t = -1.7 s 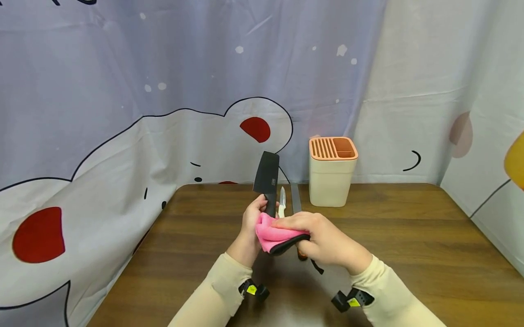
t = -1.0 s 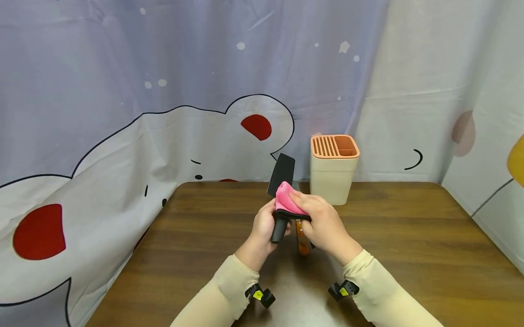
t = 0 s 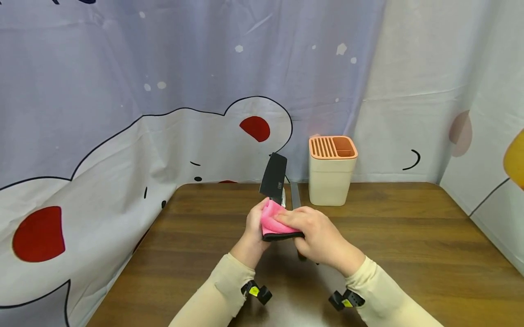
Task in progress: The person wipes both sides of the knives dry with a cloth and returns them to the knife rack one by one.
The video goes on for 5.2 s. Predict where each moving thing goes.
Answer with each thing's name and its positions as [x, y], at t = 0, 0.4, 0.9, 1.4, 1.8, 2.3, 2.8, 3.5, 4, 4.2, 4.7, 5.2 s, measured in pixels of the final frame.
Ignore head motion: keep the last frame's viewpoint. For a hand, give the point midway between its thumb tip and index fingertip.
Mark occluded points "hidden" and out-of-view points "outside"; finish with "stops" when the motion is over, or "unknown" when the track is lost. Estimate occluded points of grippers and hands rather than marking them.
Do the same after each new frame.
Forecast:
black cleaver: [273, 189] [267, 188] [267, 188] [268, 188] [269, 187] [268, 186] [271, 187] [275, 189] [273, 191] [265, 188] [265, 189] [264, 181]
pink and black cloth: [278, 223] [273, 233] [273, 230] [277, 229] [297, 218] [358, 227] [380, 233] stops
right hand: [285, 222] [282, 231] [283, 228] [285, 224] [303, 214] [362, 223] [387, 233] stops

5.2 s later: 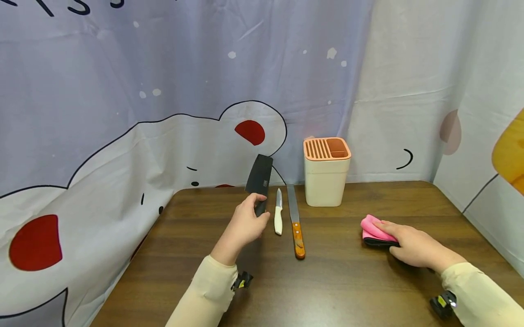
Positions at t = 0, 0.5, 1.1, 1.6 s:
black cleaver: [260, 183] [266, 178] [262, 172] [249, 190]
left hand: [267, 204] [258, 195] [247, 186] [242, 181]
right hand: [379, 234] [368, 214] [338, 164] [327, 164]

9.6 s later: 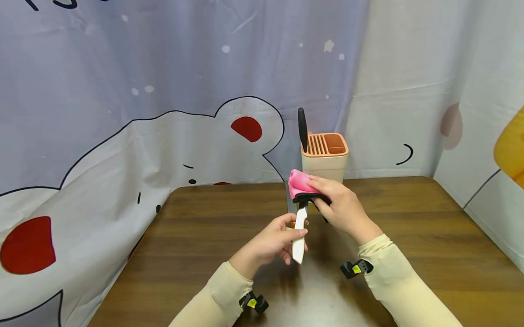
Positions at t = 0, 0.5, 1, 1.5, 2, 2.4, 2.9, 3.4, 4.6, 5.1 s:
pink and black cloth: [305, 188] [301, 190] [305, 189] [307, 189] [304, 193] [299, 204] [309, 198] [309, 189] [301, 209] [314, 190]
right hand: [310, 189] [303, 196] [313, 191] [316, 190] [311, 194] [307, 203] [317, 196] [317, 192] [306, 207] [318, 191]

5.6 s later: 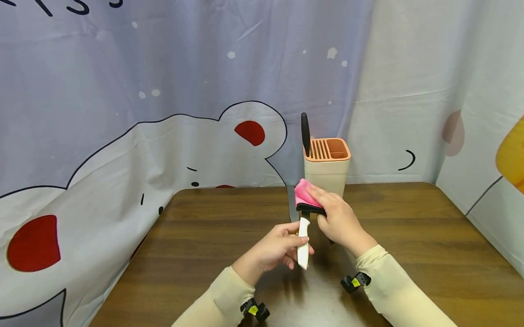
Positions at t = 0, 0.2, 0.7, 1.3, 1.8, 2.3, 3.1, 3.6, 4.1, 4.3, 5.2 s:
pink and black cloth: [308, 197] [305, 199] [303, 209] [302, 208] [292, 212] [290, 215] [297, 236] [295, 211] [292, 217] [292, 224] [296, 222]
small white-handled knife: [304, 225] [303, 225] [298, 227] [299, 228] [290, 230] [285, 198] [287, 210] [291, 230] [287, 195] [286, 201] [284, 201]
left hand: [310, 230] [309, 231] [305, 228] [302, 223] [290, 212] stops
right hand: [312, 199] [311, 201] [308, 209] [308, 207] [299, 209] [296, 214] [301, 228] [302, 207] [297, 215] [297, 220] [299, 215]

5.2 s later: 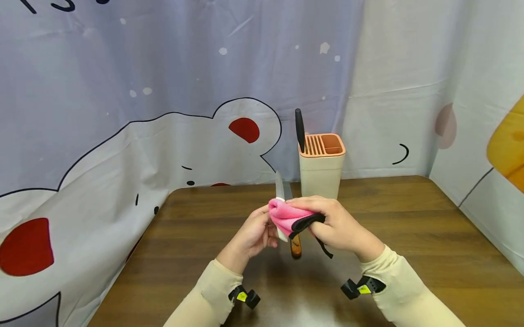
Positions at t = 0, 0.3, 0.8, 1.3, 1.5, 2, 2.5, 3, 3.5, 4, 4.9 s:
pink and black cloth: [292, 219] [294, 205] [288, 210] [286, 224] [286, 230] [288, 236] [293, 233] [294, 230] [301, 219] [313, 204] [306, 194]
small white-handled knife: [280, 198] [285, 222] [286, 228] [279, 201] [278, 205] [275, 207] [272, 201] [268, 201] [271, 206] [278, 210] [301, 225]
left hand: [283, 209] [284, 207] [286, 213] [282, 210] [278, 207] [277, 206] [274, 203] [274, 208] [279, 208] [283, 212] [303, 227]
right hand: [295, 212] [300, 202] [294, 209] [290, 218] [289, 223] [291, 228] [293, 225] [298, 222] [301, 213] [316, 201] [312, 196]

